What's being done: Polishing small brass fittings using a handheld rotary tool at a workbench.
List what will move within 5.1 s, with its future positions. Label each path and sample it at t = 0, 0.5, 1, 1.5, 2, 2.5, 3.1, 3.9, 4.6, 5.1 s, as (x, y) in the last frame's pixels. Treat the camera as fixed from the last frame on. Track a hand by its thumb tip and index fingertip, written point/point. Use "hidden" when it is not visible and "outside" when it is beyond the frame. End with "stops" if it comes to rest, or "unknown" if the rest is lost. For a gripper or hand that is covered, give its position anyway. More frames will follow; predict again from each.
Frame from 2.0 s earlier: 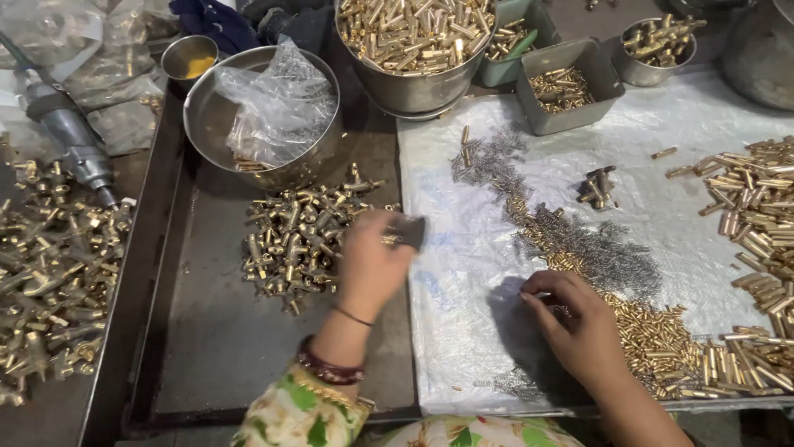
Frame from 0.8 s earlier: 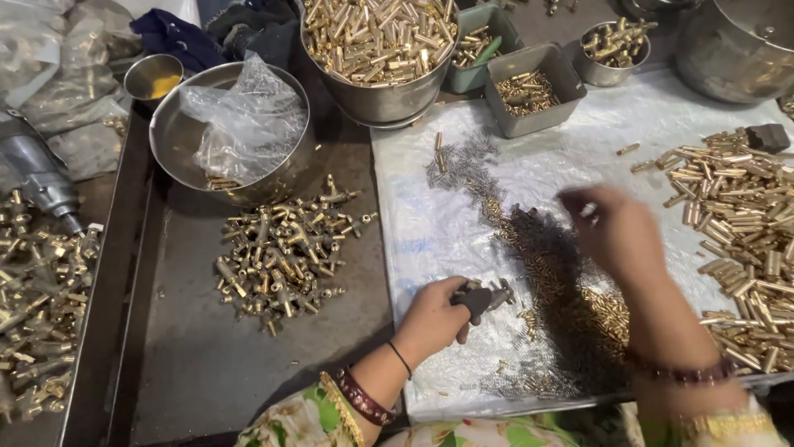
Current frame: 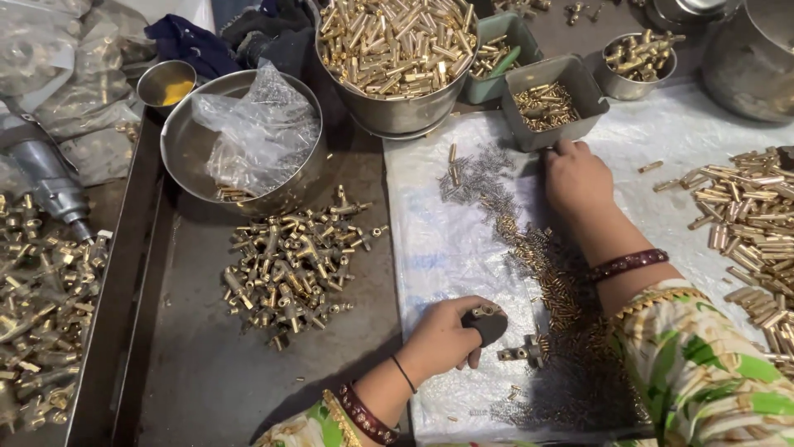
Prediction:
brass valve fitting: (483, 315) (486, 314) (483, 310) (485, 310) (484, 330) (480, 322) (485, 329) (487, 337) (475, 331) (469, 318)
brass valve fitting: (524, 354) (524, 354) (524, 354) (524, 354) (524, 354) (524, 354) (524, 354) (524, 354) (524, 354) (467, 348)
left hand: (475, 338)/(501, 315) (480, 335)/(501, 314) (484, 330)/(501, 315) (478, 333)/(503, 314) (478, 352)/(493, 334) (476, 346)/(501, 325) (479, 353)/(514, 324) (478, 357)/(500, 344) (479, 310)/(490, 342) (464, 290)/(479, 323)
right hand: (555, 166)/(552, 166) (575, 159)/(588, 144) (570, 139)/(585, 143) (545, 240)/(539, 230) (505, 341)/(509, 326) (735, 271)/(745, 267) (721, 279)/(736, 277) (508, 332)/(506, 327) (543, 341)/(534, 325) (487, 342)/(488, 329)

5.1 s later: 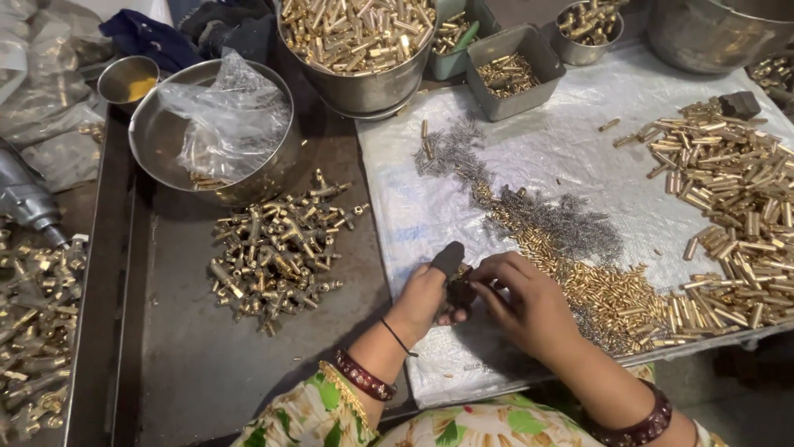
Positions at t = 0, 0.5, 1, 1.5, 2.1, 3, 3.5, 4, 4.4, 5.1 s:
brass valve fitting: (459, 276) (462, 290) (466, 288) (473, 281) (479, 282) (483, 297) (480, 284) (483, 291) (467, 315) (462, 308)
brass valve fitting: (462, 293) hidden hidden hidden hidden hidden hidden (493, 281) hidden hidden
left hand: (452, 249)/(469, 280) (467, 262)/(480, 291) (461, 272)/(480, 270) (473, 294)/(500, 274) (477, 304)/(488, 277) (483, 318)/(500, 299) (490, 300)/(498, 289) (483, 312)/(499, 295) (480, 296)/(494, 295) (480, 287)/(493, 289)
right hand: (479, 291)/(479, 278) (481, 293)/(480, 278) (515, 312)/(509, 291) (535, 301)/(527, 284) (530, 295)/(532, 283) (510, 305)/(508, 295) (687, 244)/(706, 245) (505, 273)/(501, 266) (503, 286)/(503, 271) (530, 261)/(525, 246)

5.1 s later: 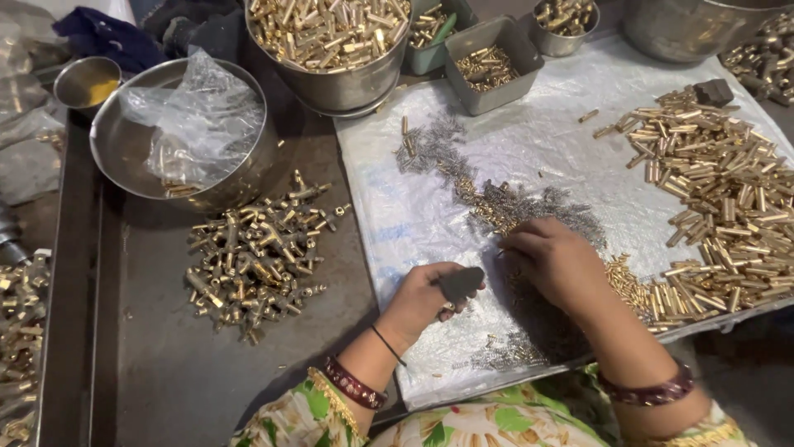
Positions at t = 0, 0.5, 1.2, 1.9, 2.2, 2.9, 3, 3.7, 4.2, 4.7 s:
grey handheld rotary tool: (5, 231) (5, 231) (5, 231) (5, 231) (5, 231) outside outside outside (442, 278) (419, 367)
heap of brass fittings: (20, 348) (20, 348) (20, 348) (20, 348) (20, 348) (20, 348) (20, 348) (20, 348) (20, 348) outside
brass valve fitting: (448, 305) (436, 303) (438, 308) (431, 301) (426, 295) hidden hidden hidden hidden hidden
brass valve fitting: hidden (448, 279) (453, 296) (447, 285) (441, 280) hidden hidden hidden hidden hidden
left hand: (465, 283)/(478, 285) (439, 244)/(458, 286) (446, 270)/(459, 282) (437, 243)/(460, 283) (433, 244)/(455, 279) outside outside outside (441, 315)/(440, 246) (18, 253)/outside
right hand: (514, 255)/(508, 241) (481, 275)/(473, 261) (466, 289)/(467, 278) (490, 280)/(491, 269) (498, 269)/(499, 260) (497, 275)/(498, 266) (497, 274)/(498, 264) (495, 268)/(494, 255) (444, 328)/(439, 278) (411, 361)/(396, 330)

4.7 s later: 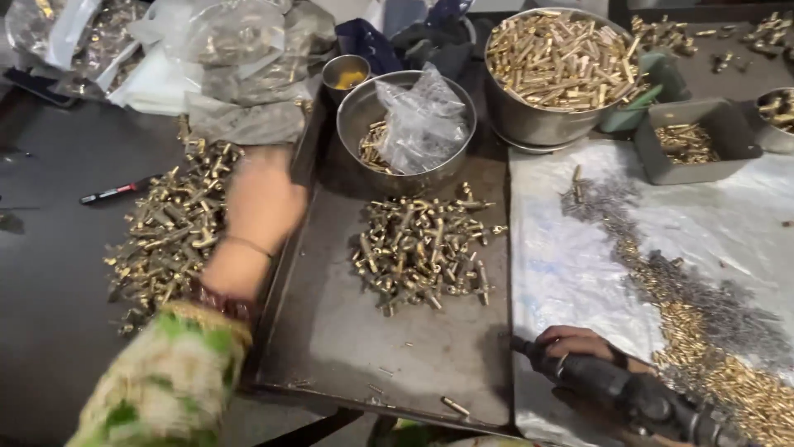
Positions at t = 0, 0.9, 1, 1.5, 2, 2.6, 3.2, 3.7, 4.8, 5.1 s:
grey handheld rotary tool: (620, 391) (630, 397) (627, 386) (620, 388) (651, 361) (653, 360) (654, 361) (658, 354) (669, 361) (661, 363)
heap of brass fittings: (180, 230) (60, 307) (76, 297) (79, 284) hidden hidden hidden hidden (110, 315) (114, 319)
brass valve fitting: hidden (250, 223) (250, 223) (250, 223) (250, 223) (263, 212) (253, 213) (167, 267) hidden hidden
left hand: (289, 185)/(285, 156) (86, 323)/(67, 319) (162, 218)/(129, 217) (212, 182)/(183, 154) unknown
right hand: (552, 392)/(550, 356) (621, 387)/(611, 364) (625, 386)/(613, 364) (637, 367)/(614, 371) (620, 384)/(620, 342) (622, 388)/(618, 343) (621, 391)/(615, 341) (620, 384)/(614, 337) (630, 389)/(623, 342) (623, 390)/(617, 343)

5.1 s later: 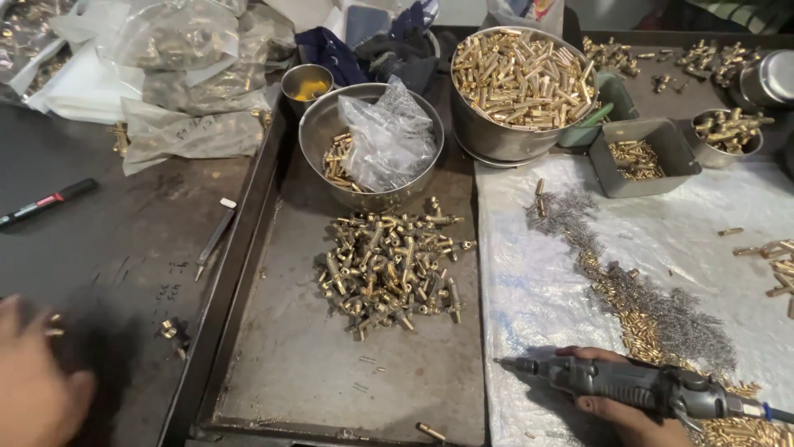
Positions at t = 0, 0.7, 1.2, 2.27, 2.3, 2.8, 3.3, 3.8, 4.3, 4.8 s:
grey handheld rotary tool: (623, 382) (618, 417) (607, 428) (653, 438) (649, 439) outside outside (645, 443) (647, 436) (647, 443)
heap of brass fittings: (25, 369) (32, 427) stops
brass valve fitting: hidden hidden hidden (469, 315) (468, 334) (483, 357) (474, 358) (473, 361) (470, 364) (472, 367)
left hand: (87, 379)/(58, 322) (372, 425)/(415, 334) (547, 424)/(558, 377) (457, 288)/(481, 294) (462, 293)/(481, 308) (480, 311)/(499, 352) (473, 315)/(499, 343) (462, 316)/(493, 336) (456, 317)/(490, 335) (460, 322)/(490, 339)
right hand: (587, 405)/(579, 358) (578, 425)/(564, 377) (595, 428)/(598, 347) outside/(648, 401) outside/(639, 400) outside/(603, 408) outside/(607, 413) outside/(620, 402) outside/(617, 394) outside/(620, 398)

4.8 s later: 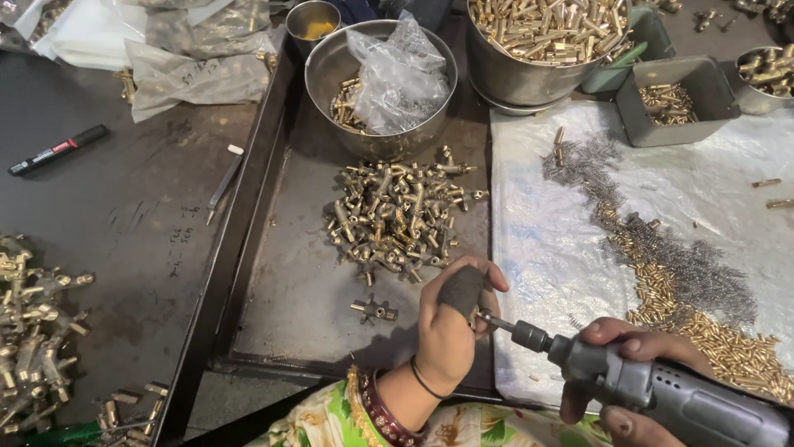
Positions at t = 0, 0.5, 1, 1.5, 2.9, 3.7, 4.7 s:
grey handheld rotary tool: (655, 389) (647, 398) (642, 400) (634, 412) (648, 413) (649, 405) (641, 405)
brass valve fitting: (478, 313) (472, 314) (477, 313) (480, 316) (485, 319) (311, 199) (210, 207)
brass valve fitting: (373, 309) (373, 309) (373, 309) (373, 309) (373, 309) (373, 309) (449, 302)
left hand: (467, 268)/(498, 286) (462, 262)/(496, 286) (477, 267)/(509, 288) (489, 273)/(518, 296) (496, 274)/(530, 300) (312, 212)/(319, 206) (434, 317)/(438, 295)
right hand: (606, 408)/(630, 346) (598, 418)/(621, 355) (594, 418)/(622, 358) (639, 410)/(626, 375) (630, 428)/(640, 373) (611, 419)/(634, 364) (597, 421)/(616, 367)

